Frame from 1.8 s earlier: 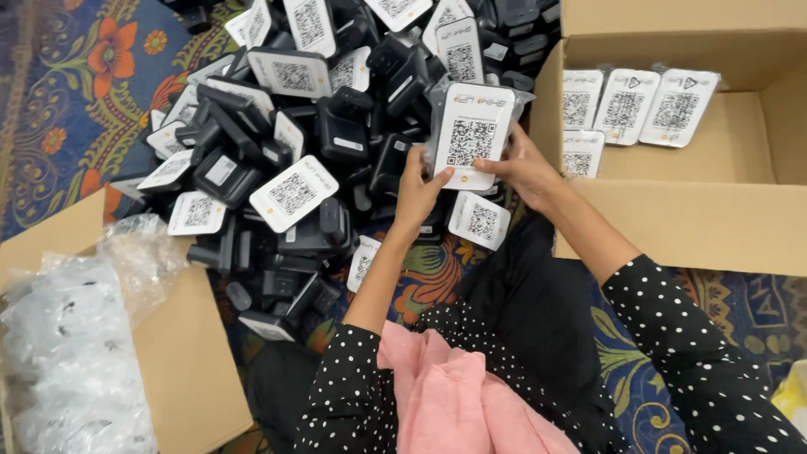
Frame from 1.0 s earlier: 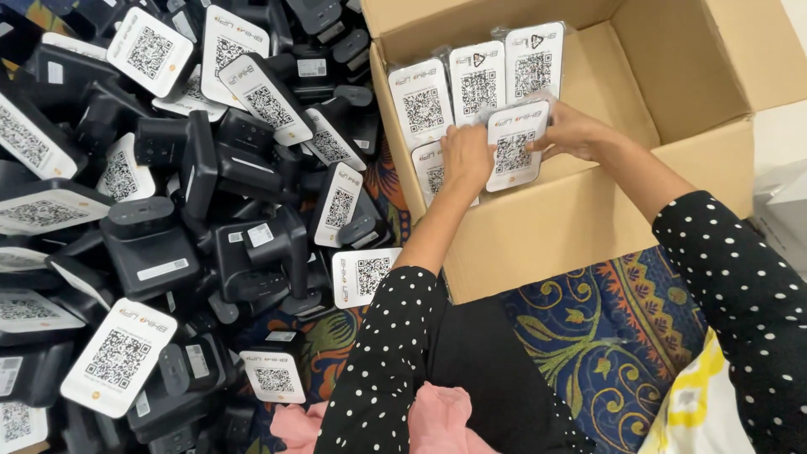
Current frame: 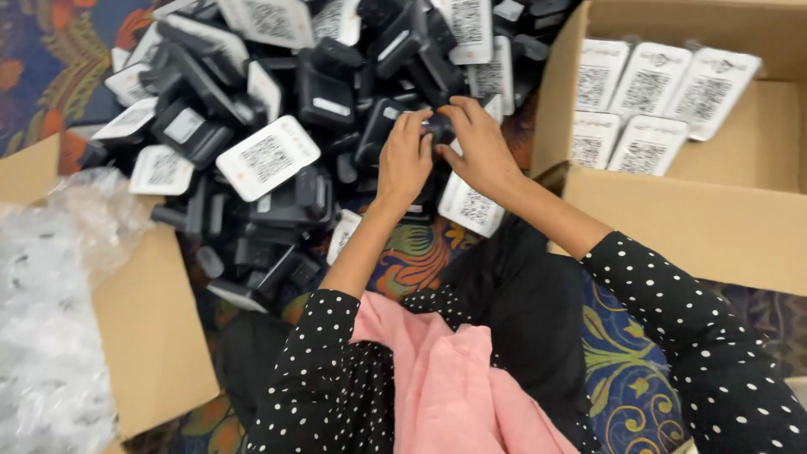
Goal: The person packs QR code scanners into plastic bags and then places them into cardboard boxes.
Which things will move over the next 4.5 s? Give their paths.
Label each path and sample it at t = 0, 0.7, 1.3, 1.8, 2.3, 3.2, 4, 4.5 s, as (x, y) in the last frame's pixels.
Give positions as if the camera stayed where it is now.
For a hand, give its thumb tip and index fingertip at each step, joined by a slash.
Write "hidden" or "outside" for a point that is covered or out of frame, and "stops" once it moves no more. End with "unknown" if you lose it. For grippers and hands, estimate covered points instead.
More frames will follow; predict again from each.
clear plastic bag: (101, 214) (55, 214) (205, 225) (377, 217) (373, 270) (337, 270) (355, 242) (396, 238)
left hand: (428, 136)/(429, 114) (152, 232)/(133, 220) (254, 219)/(244, 205) (364, 235)/(372, 227) (376, 244)/(374, 224) (311, 238)/(319, 232) (339, 211)/(336, 217) (431, 255)/(404, 230)
right hand: (441, 149)/(443, 108) (199, 250)/(180, 219) (362, 179)/(349, 173) (416, 207)/(423, 189) (400, 235)/(396, 204) (435, 201)/(410, 201) (441, 205)/(437, 207) (461, 181)/(450, 188)

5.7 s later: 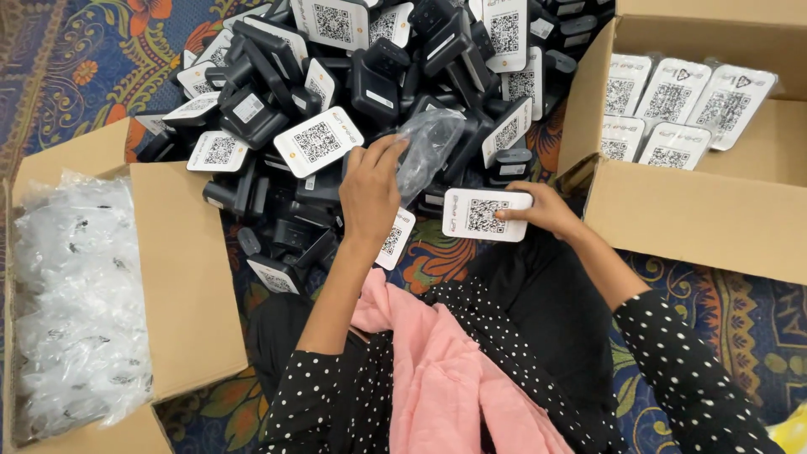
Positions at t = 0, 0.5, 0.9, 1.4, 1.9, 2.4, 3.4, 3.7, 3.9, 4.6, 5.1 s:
black scanner with white QR face: (487, 214) (486, 180) (475, 167) (458, 166) (418, 164) (443, 229) (427, 179) (424, 191) (425, 192) (439, 204) (458, 243)
clear plastic bag: (426, 149) (456, 120) (421, 120) (401, 134) (422, 159) (447, 217) (446, 170) (445, 179) (441, 181) (451, 185) (460, 219)
left hand: (391, 166)/(404, 143) (404, 167)/(430, 125) (403, 173)/(429, 119) (424, 182)/(453, 120) (504, 218)/(548, 174) (430, 155)/(450, 106) (374, 173)/(397, 166) (369, 162)/(399, 163) (369, 168)/(400, 167) (386, 194)/(409, 186) (471, 201)/(444, 181)
right hand: (498, 218)/(501, 200) (510, 182)/(498, 151) (494, 169)/(490, 152) (473, 168)/(479, 152) (447, 174)/(446, 156) (449, 171)/(434, 179) (469, 190)/(463, 138) (463, 196)/(460, 145) (468, 152)/(460, 149) (459, 174)/(466, 140) (461, 175)/(463, 162)

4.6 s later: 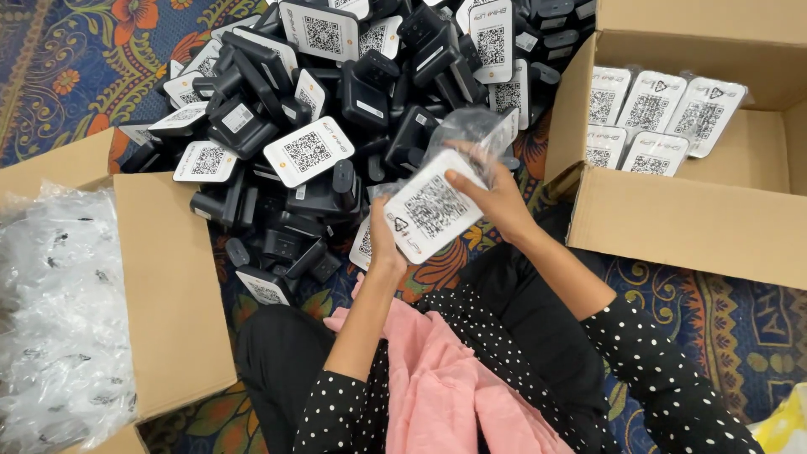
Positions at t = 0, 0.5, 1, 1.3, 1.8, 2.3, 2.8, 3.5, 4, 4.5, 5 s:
black scanner with white QR face: (432, 206) (451, 242) (436, 237) (424, 216) (464, 224) (491, 129) (694, 102) (800, 113) (787, 104) (803, 99) (757, 69)
clear plastic bag: (444, 189) (453, 222) (436, 232) (424, 213) (466, 228) (495, 130) (696, 100) (801, 112) (790, 103) (806, 97) (757, 68)
left hand: (379, 198)/(402, 190) (463, 204)/(436, 185) (432, 192)/(407, 171) (389, 171)/(395, 174) (443, 184)/(436, 182) (429, 137)/(427, 132) (635, 148)/(629, 105) (728, 149)/(754, 119) (709, 155)/(739, 132) (693, 140)/(707, 122) (390, 112)/(384, 85)
right hand: (451, 178)/(458, 145) (453, 179)/(455, 167) (451, 202)/(433, 191) (448, 183)/(430, 188) (443, 188)/(441, 189) (525, 162)/(525, 140) (683, 145)/(710, 92) (795, 130)/outside (733, 139)/outside (728, 143)/outside (403, 105)/(405, 67)

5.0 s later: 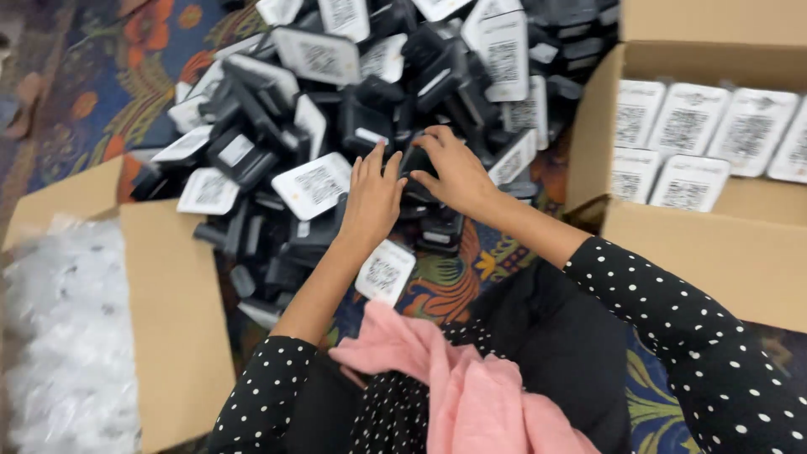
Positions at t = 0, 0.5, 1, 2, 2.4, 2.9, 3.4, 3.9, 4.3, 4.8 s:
clear plastic bag: hidden hidden (95, 315) (365, 273) (384, 258) (472, 171) (495, 164) (473, 201) (444, 224) (446, 230)
left hand: (403, 180)/(397, 152) (192, 255)/(176, 240) (137, 281)/(117, 270) (342, 284)/(313, 254) (373, 295)/(300, 257) (434, 158)/(440, 142) (442, 175)/(447, 165) (433, 263)/(435, 253) (371, 266)/(381, 261) (380, 281)/(356, 245)
right hand: (416, 175)/(418, 138) (217, 286)/(204, 261) (200, 297)/(188, 274) (414, 337)/(428, 229) (459, 249)/(456, 233) (517, 199)/(535, 170) (562, 130)/(555, 132) (513, 147)/(510, 156) (508, 154)/(502, 161) (508, 128)/(507, 125)

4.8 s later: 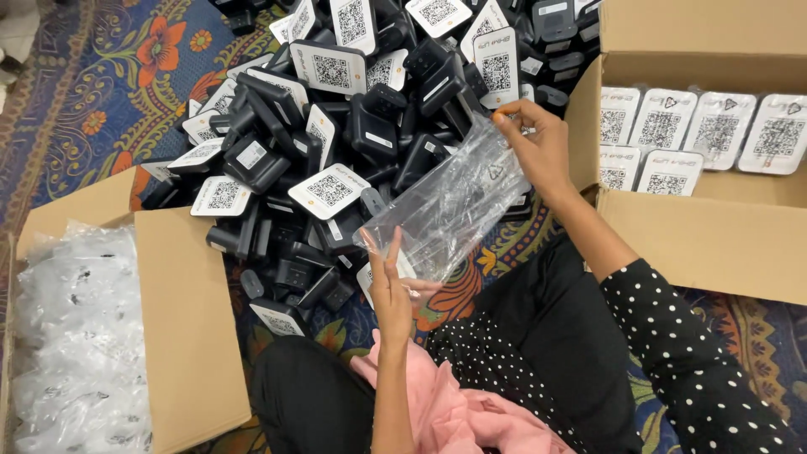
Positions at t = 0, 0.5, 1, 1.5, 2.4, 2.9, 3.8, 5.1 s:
clear plastic bag: (448, 208) (439, 174) (460, 174) (474, 171) (468, 158) (451, 162) hidden (424, 234)
black scanner with white QR face: (520, 103) (520, 103) (520, 103) (520, 103) (520, 124) (517, 93) (409, 214) (467, 158)
left hand: (389, 260)/(364, 230) (400, 242)/(368, 219) (428, 227)/(429, 205) (456, 198)/(469, 185) (456, 183)/(471, 155) (436, 191)/(452, 152) (384, 175)/(406, 179) (399, 176)/(410, 151)
right hand: (497, 117)/(497, 116) (469, 170)/(466, 153) (485, 157)/(479, 142) (537, 115)/(540, 112) (552, 118)/(554, 100) (529, 137)/(515, 115) (425, 200)/(413, 159) (509, 166)/(484, 156)

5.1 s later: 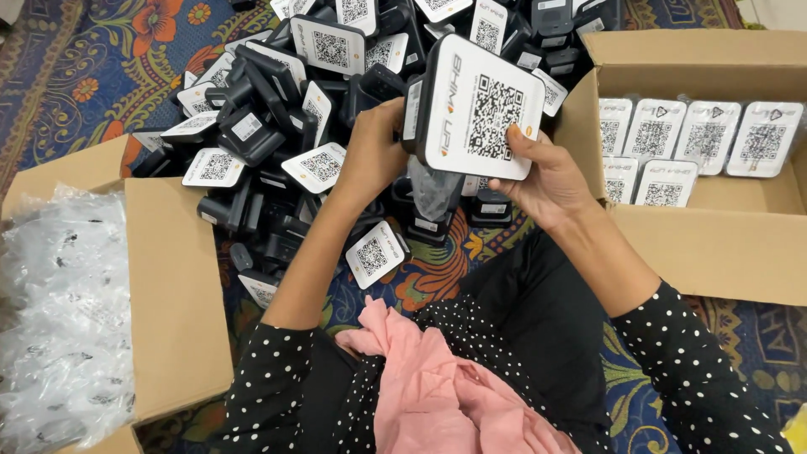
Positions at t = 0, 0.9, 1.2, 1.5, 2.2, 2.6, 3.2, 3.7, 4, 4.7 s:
clear plastic bag: (432, 189) (401, 118) (401, 124) (439, 148) (405, 171) (415, 208) (428, 205) (407, 197) (406, 198) (433, 210)
black scanner with white QR face: (479, 111) (456, 144) (431, 150) (424, 136) (398, 198) (418, 221) (427, 219) (406, 197) (405, 198) (432, 208)
left hand: (410, 136)/(422, 112) (457, 184)/(475, 141) (465, 206)/(488, 162) (482, 232)/(509, 180) (363, 155)/(359, 114) (398, 166)/(406, 136) (436, 210)/(410, 168) (399, 174)/(381, 156) (388, 168)/(378, 155) (432, 186)/(403, 178)
right hand: (516, 127)/(493, 119) (495, 160)/(473, 149) (471, 177)/(456, 168) (456, 172)/(443, 167) (397, 197)/(411, 133) (417, 176)/(409, 174) (437, 161)/(437, 143) (429, 154)/(410, 160) (413, 186)/(407, 154) (423, 185)/(420, 167)

